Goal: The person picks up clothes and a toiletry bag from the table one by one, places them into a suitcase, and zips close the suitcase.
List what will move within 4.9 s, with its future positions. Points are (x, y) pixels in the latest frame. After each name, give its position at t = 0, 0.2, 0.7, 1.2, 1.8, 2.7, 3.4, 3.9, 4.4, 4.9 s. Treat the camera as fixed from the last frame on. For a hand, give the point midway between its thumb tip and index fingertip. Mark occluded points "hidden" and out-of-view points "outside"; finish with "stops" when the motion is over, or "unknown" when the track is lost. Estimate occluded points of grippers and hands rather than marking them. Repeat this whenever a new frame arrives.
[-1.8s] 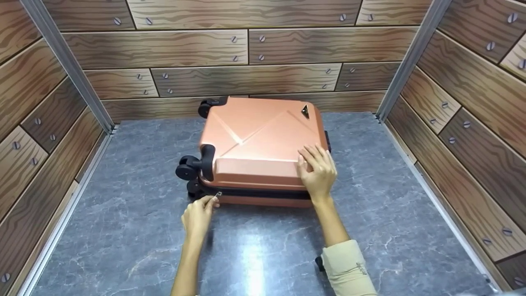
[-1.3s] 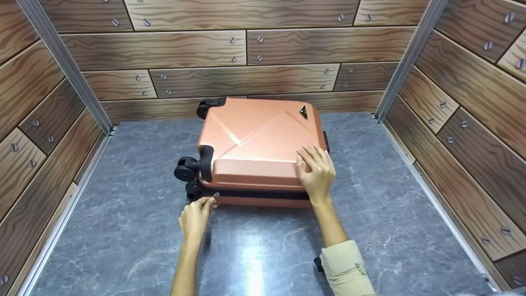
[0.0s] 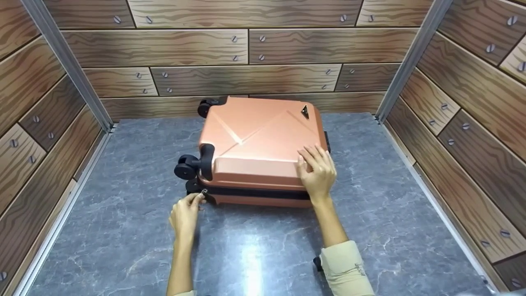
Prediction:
left hand: (212, 197) (211, 196) (210, 195) (213, 197) (195, 192) (248, 161) (258, 168) (258, 171) (246, 148) unknown
right hand: (306, 157) (307, 157) (307, 157) (306, 157) (307, 157) (307, 156) (315, 146) (315, 146) (266, 168) (249, 170)

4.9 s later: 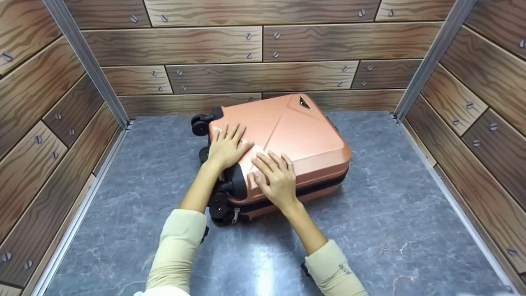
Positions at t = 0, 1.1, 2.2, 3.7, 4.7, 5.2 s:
rose-gold hard-shell suitcase: (275, 152) (258, 150) (258, 151) (268, 147) stops
right hand: (262, 170) (283, 160) (280, 184) (338, 176) (343, 195) (323, 201)

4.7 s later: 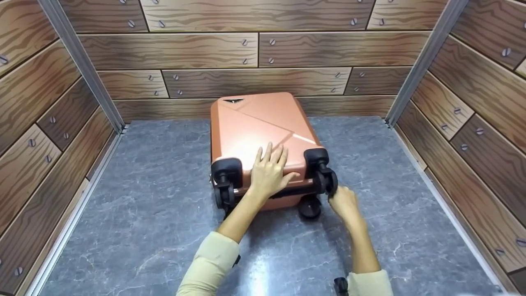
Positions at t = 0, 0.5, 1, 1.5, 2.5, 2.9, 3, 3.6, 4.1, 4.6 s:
left hand: (299, 165) (299, 166) (293, 168) (267, 168) (266, 168) unknown
right hand: (337, 198) (318, 203) (305, 205) (303, 207) (297, 207) (292, 209) (291, 210) (274, 213) (267, 214) (277, 200)

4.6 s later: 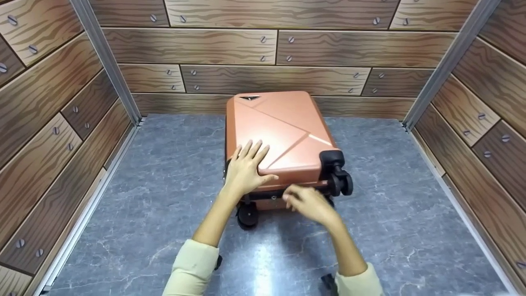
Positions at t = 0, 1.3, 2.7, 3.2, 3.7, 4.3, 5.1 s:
right hand: (290, 199) (291, 170) (291, 171) (291, 170) (294, 170) stops

